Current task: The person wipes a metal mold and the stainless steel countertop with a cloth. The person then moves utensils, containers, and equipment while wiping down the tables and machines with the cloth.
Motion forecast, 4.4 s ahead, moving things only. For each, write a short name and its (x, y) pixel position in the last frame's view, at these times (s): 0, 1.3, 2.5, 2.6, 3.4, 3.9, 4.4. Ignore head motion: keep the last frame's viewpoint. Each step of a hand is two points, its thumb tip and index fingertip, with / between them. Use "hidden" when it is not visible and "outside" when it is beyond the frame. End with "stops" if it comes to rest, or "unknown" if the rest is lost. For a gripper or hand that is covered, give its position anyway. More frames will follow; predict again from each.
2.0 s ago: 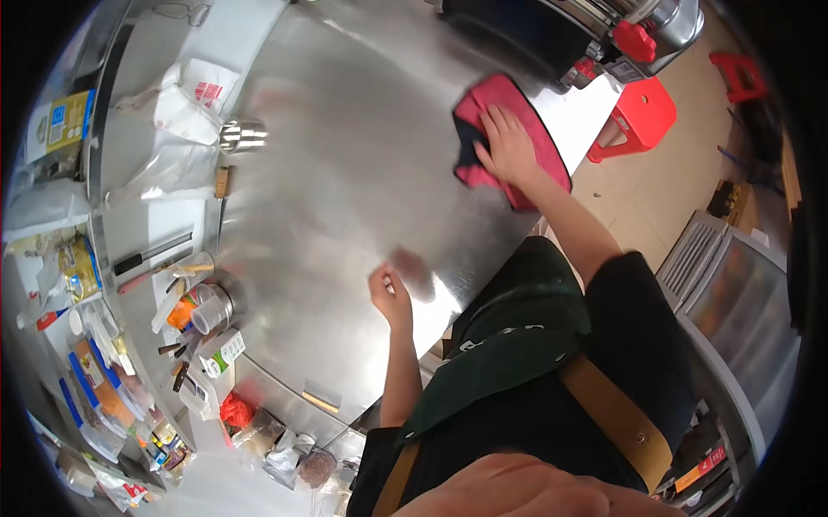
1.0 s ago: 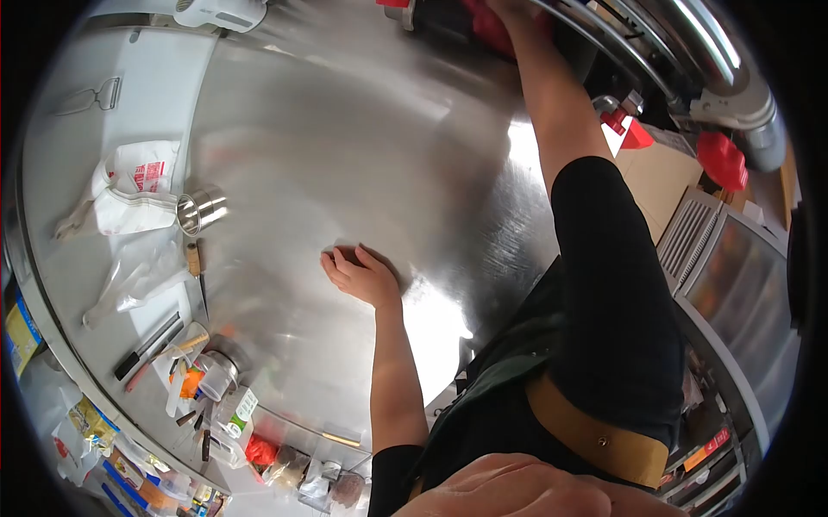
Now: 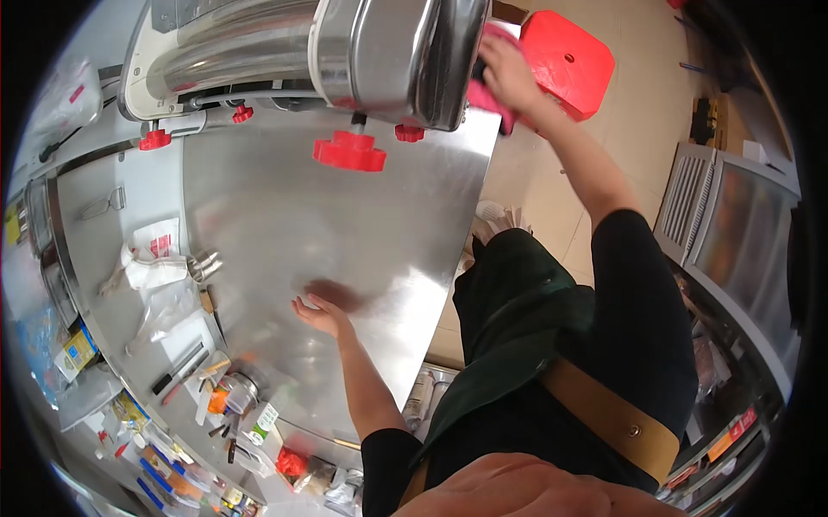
pink and black cloth: (492, 80) (419, 265) (422, 228) (419, 229) (393, 354) (360, 348) (333, 309)
dough scraper with wooden handle: (347, 439) (347, 439) (347, 439) (347, 439) (347, 439) (341, 436) (243, 371)
left hand: (310, 294)/(298, 295) (483, 392)/(480, 389) (462, 373)/(462, 368) (465, 370)/(466, 364) (402, 432)/(401, 436) (352, 432)/(357, 436) (247, 367)/(248, 364)
right hand: (484, 68)/(474, 44) (422, 286)/(402, 276) (432, 246)/(409, 228) (424, 252)/(404, 227) (408, 375)/(379, 361) (369, 356)/(349, 349) (330, 312)/(312, 299)

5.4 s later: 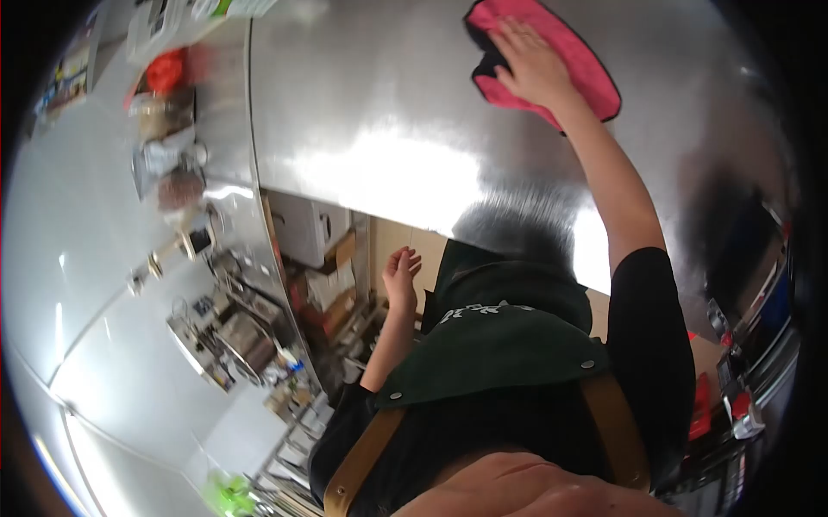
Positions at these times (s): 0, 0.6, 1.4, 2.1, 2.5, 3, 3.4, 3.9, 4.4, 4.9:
pink and black cloth: (543, 62) (542, 87) (247, 88) outside (238, 29) (235, 38) (238, 32) (203, 51) (205, 48) (212, 63)
left hand: (404, 252)/(407, 248) (404, 315)/(408, 314) (233, 184)/(224, 185) (233, 181)/(226, 181) (234, 183)/(226, 183) (150, 56)/(161, 50) (180, 77)/(176, 69) (212, 142)/(206, 132) stops
right hand: (500, 64)/(495, 30) (510, 67)/(540, 38) (234, 81)/(234, 65) outside (225, 30)/(228, 9) (223, 43)/(228, 21) (231, 39)/(231, 17) (195, 63)/(190, 45) (195, 58)/(189, 51) (211, 73)/(202, 56)

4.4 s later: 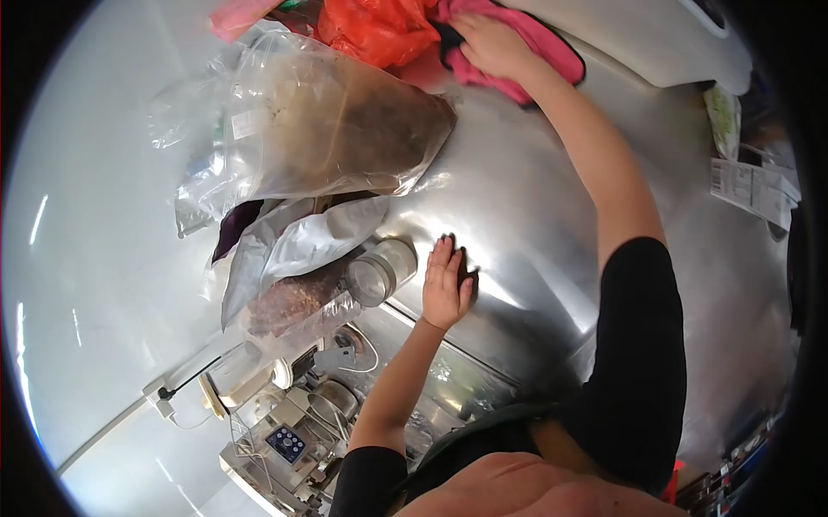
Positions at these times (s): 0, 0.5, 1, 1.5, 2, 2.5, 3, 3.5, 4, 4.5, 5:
pink and black cloth: (507, 49) (609, 157) (541, 255) (670, 180) (569, 142) (552, 322) (487, 229) (557, 177) (478, 77) (490, 218) (546, 281)
clear bag of brown powder: (339, 123) (339, 123) (339, 123) (339, 123) (339, 123) (339, 123) (339, 123) (373, 124) (372, 334) (341, 297) (369, 105)
left hand: (469, 278)/(458, 251) (469, 277)/(459, 250) (462, 274)/(442, 249) (465, 274)/(451, 249) (465, 274)/(451, 250) (416, 314)/(368, 323) (401, 278)/(326, 270) (320, 128)/(307, 118) (268, 413)/(264, 389) (208, 447)/(227, 430) (273, 82)/(295, 75)
right hand: (466, 46)/(456, 19) (570, 158)/(587, 108) (505, 283)/(496, 248) (656, 147)/(676, 126) (535, 133)/(522, 100) (535, 327)/(520, 310) (443, 241)/(435, 214) (517, 173)/(529, 127) (430, 80)/(415, 54) (464, 247)/(445, 239) (521, 297)/(512, 264)

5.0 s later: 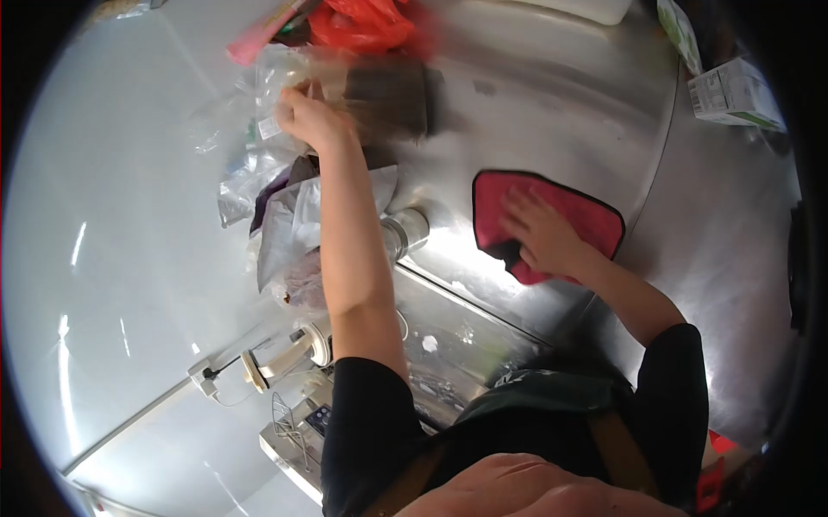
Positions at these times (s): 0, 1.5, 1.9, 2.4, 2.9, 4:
pink and black cloth: (543, 225) (442, 240) (556, 318) (627, 215) (596, 276) (437, 323)
small shaker jar with metal lid: (405, 230) (415, 371) (417, 281) (405, 220) stops
white charging cable: (405, 326) (405, 326) (405, 326) (405, 326) (405, 326) (369, 350)
left hand: (281, 88)/(297, 81) (430, 381)/(380, 374) (433, 291)/(380, 280) (437, 258)/(376, 253) (465, 392)/(449, 384) (421, 375)/(410, 369)
right hand: (523, 244)/(508, 212) (417, 260)/(403, 250) (540, 333)/(523, 324) (603, 185)/(601, 154) (601, 261)/(605, 240) (416, 327)/(408, 307)

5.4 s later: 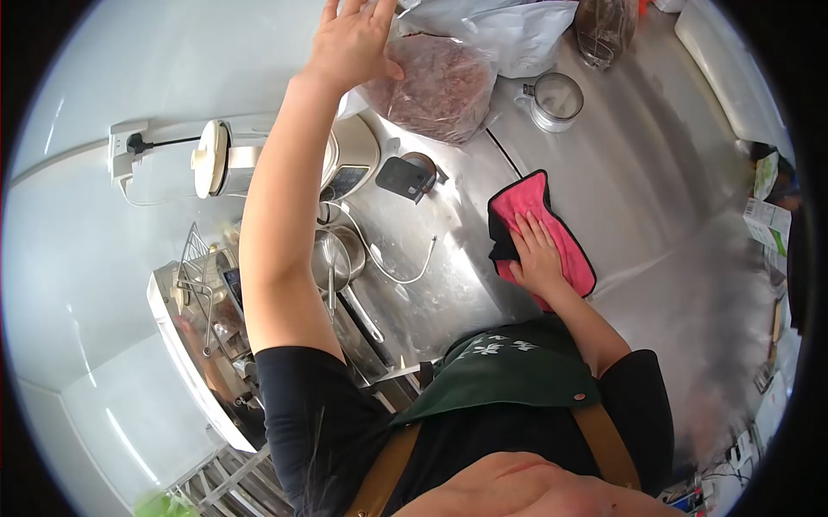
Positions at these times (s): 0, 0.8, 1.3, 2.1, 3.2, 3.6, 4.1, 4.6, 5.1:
pink and black cloth: (538, 240) (511, 148) (490, 113) (533, 216) (426, 171) (484, 233) (501, 207) (501, 280) (421, 238)
clear bag of reddish dried pieces: (433, 85) (378, 115) (400, 91) (441, 90) (443, 152) stops
gray phone stand with round base: (409, 176) (409, 176) (409, 176) (409, 176) (376, 272) (378, 218) (405, 163) stops
white charging cable: (391, 275) (391, 275) (391, 275) (391, 275) (391, 275) (391, 275) (391, 275) (366, 274) (342, 252)
left hand: (394, 53)/(397, 6) (280, 96)/(277, 96) (284, 67)/(294, 66) (409, 50)/(400, 49) (367, 282)/(367, 273) (372, 227)/(373, 222) (395, 181)/(386, 178) (418, 301)/(411, 304) (376, 312)/(366, 313)
right hand: (515, 263)/(515, 232) (465, 157)/(493, 109) (443, 113)/(443, 76) (500, 247)/(498, 204) (395, 171)/(383, 145) (477, 254)/(453, 236) (478, 227)/(473, 182) (491, 301)/(478, 271) (400, 256)/(391, 224)

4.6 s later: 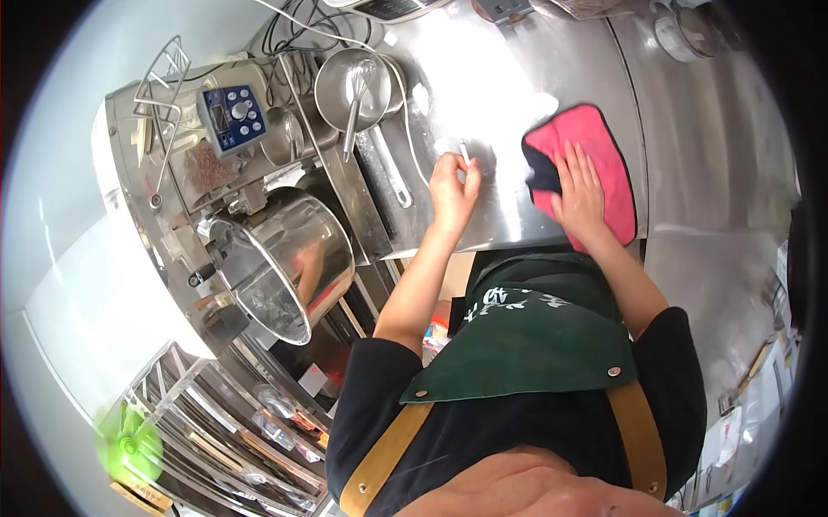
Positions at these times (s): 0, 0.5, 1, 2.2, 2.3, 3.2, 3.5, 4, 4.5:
pink and black cloth: (580, 174) (494, 92) (469, 67) (558, 150) (520, 124) (379, 88) (403, 138) (438, 223) (452, 218)
white charging cable: (406, 116) (370, 90) (398, 123) (381, 207) (370, 202) (344, 174) (347, 195) (352, 220) (332, 241)
steel saucepan with whisk: (358, 89) (358, 89) (361, 91) (302, 103) (285, 109) (239, 119) (228, 130) (233, 156) (238, 153)
left hand: (472, 166)/(463, 167) (405, 170)/(388, 170) (396, 172)/(392, 165) (356, 222)/(346, 208) (344, 229)/(333, 215) (312, 232)/(298, 218) (304, 240)/(291, 224) (316, 270)/(301, 253) (312, 272)/(299, 254)
right hand: (557, 194)/(559, 153) (458, 106)/(460, 62) (441, 74)/(429, 49) (522, 129)/(565, 96) (483, 115)/(510, 72) (340, 89)/(347, 82) (369, 151)/(360, 141) (409, 245)/(403, 237) (428, 184)/(432, 171)

